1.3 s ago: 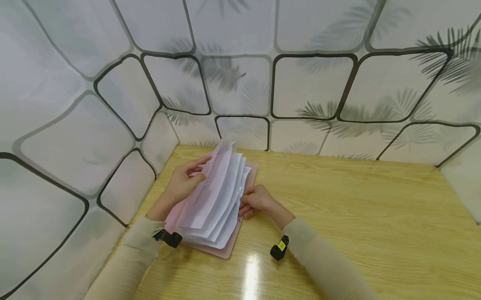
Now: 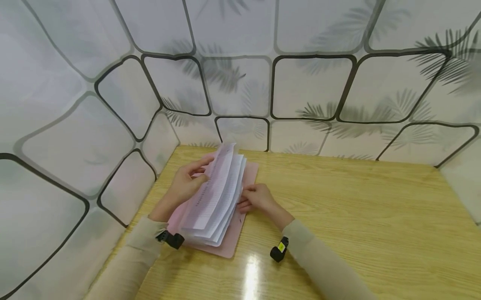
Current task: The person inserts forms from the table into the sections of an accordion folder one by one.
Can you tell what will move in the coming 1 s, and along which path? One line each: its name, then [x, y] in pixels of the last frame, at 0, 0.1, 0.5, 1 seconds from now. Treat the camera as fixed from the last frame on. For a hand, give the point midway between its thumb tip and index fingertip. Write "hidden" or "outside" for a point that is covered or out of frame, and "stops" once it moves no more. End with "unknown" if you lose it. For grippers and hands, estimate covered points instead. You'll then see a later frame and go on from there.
left hand: [210, 167] [212, 168] [224, 175] unknown
right hand: [241, 194] [244, 192] [259, 187] unknown

